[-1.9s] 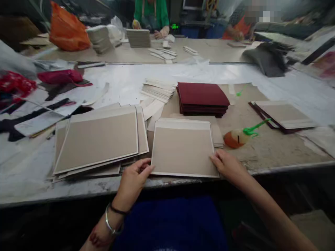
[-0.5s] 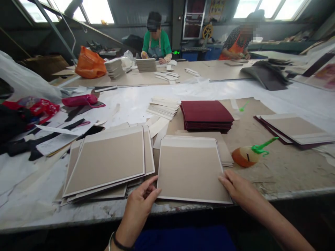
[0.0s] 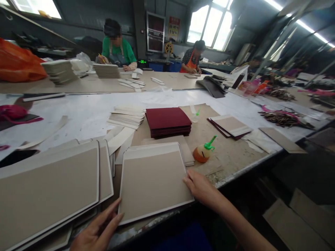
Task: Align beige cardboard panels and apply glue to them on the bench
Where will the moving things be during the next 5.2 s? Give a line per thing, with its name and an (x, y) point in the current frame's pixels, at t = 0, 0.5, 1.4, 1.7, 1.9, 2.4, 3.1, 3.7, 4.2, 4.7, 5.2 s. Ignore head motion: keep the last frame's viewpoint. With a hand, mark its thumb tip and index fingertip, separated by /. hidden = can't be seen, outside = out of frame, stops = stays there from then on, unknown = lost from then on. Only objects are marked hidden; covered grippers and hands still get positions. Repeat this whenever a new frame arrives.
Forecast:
beige cardboard panel: (154, 183) (153, 182) (154, 182) (154, 181) (154, 182) (155, 182) (153, 181) (146, 182) (149, 184) (157, 183) (111, 217)
white backing sheet: (152, 151) (152, 151) (152, 151) (152, 151) (152, 151) (152, 151) (152, 151) (152, 151) (150, 151) (155, 146) (118, 154)
left hand: (120, 217)/(118, 201) (119, 215)/(122, 200) (132, 221)/(143, 204) (127, 223)/(145, 205) (129, 223)/(144, 206) (122, 214)/(135, 198) (136, 225)/(143, 203) (132, 218)/(146, 203) (115, 217)/(118, 201) (125, 222)/(120, 204) (55, 248)/(88, 214)
right hand: (186, 178)/(187, 183) (184, 179)/(185, 182) (185, 179)/(186, 183) (185, 179)/(186, 183) (185, 179)/(186, 183) (184, 178)/(187, 183) (184, 178)/(186, 182) (152, 183)/(151, 161) (184, 173)/(183, 166) (189, 173)/(188, 167) (161, 179)/(161, 175)

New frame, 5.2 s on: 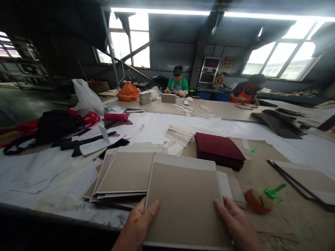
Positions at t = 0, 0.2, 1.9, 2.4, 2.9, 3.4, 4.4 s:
beige cardboard panel: (185, 204) (164, 188) (142, 174) stops
white backing sheet: (185, 162) (166, 152) (146, 152) stops
beige cardboard panel: hidden hidden hidden hidden (116, 207) (225, 209) (204, 199)
white backing sheet: (224, 181) (224, 181) hidden (194, 174) (202, 171) stops
left hand: (161, 201)/(165, 195) (136, 184)/(144, 180) unknown
right hand: (219, 200)/(213, 198) (190, 179)/(187, 179) unknown

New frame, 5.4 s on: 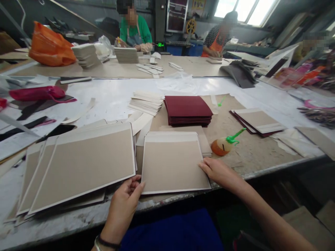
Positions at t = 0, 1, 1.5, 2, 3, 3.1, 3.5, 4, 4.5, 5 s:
beige cardboard panel: (173, 166) (172, 163) (174, 165) (180, 163) (172, 163) (171, 164) (174, 161) (173, 161) (175, 163) (171, 162)
left hand: (144, 183)/(140, 178) (146, 184)/(141, 178) (145, 183)/(141, 178) (144, 184)/(142, 178) (147, 187)/(148, 175) (147, 187)/(148, 175) (146, 188)/(149, 176) (149, 190)/(150, 177) (148, 189)/(150, 177) (144, 184)/(140, 173)
right hand: (201, 164)/(203, 171) (200, 165)/(202, 169) (200, 165)/(202, 170) (200, 165)/(203, 171) (200, 164)/(202, 169) (200, 164)/(201, 168) (200, 164)/(202, 169) (200, 165)/(202, 167) (188, 164)/(190, 151) (184, 163)/(185, 150)

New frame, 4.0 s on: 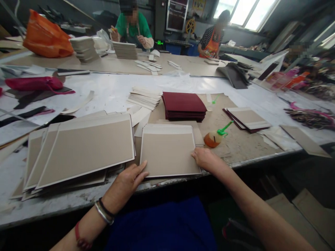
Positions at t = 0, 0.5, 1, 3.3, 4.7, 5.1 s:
beige cardboard panel: (170, 154) (171, 156) (167, 155) (99, 151) stops
left hand: (147, 173)/(147, 163) (146, 173)/(148, 163) (142, 167)/(139, 159) unknown
right hand: (193, 154)/(195, 156) (182, 152)/(185, 140) (179, 151)/(180, 139) unknown

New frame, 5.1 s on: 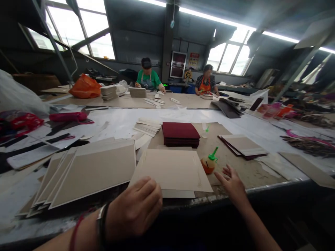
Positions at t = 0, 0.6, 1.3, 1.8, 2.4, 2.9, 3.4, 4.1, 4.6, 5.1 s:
beige cardboard panel: (172, 171) (172, 175) (192, 140) (172, 153) (176, 171) (164, 173) stops
left hand: (156, 206)/(160, 203) (165, 199)/(167, 200) (178, 176)/(182, 179) (171, 179)/(172, 182) (130, 200)/(130, 188) (135, 197)/(135, 186) (137, 198)/(138, 185) (138, 198)/(141, 187) stops
right hand: (216, 170)/(225, 164) (200, 164)/(212, 160) unknown

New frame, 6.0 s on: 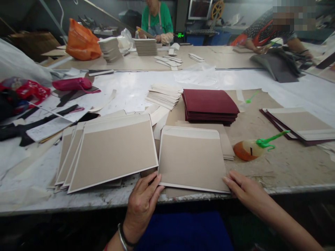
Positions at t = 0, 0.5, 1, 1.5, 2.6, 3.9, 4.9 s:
left hand: (159, 187)/(162, 177) (160, 187)/(161, 175) (160, 187)/(162, 175) (163, 189)/(164, 174) (164, 186)/(167, 176) (191, 193)/(194, 173) (179, 187)/(174, 165)
right hand: (223, 178)/(231, 187) (224, 177)/(230, 186) (224, 178)/(230, 186) (225, 178)/(231, 186) (225, 177)/(226, 184) (225, 178)/(227, 185) (203, 152)/(206, 138)

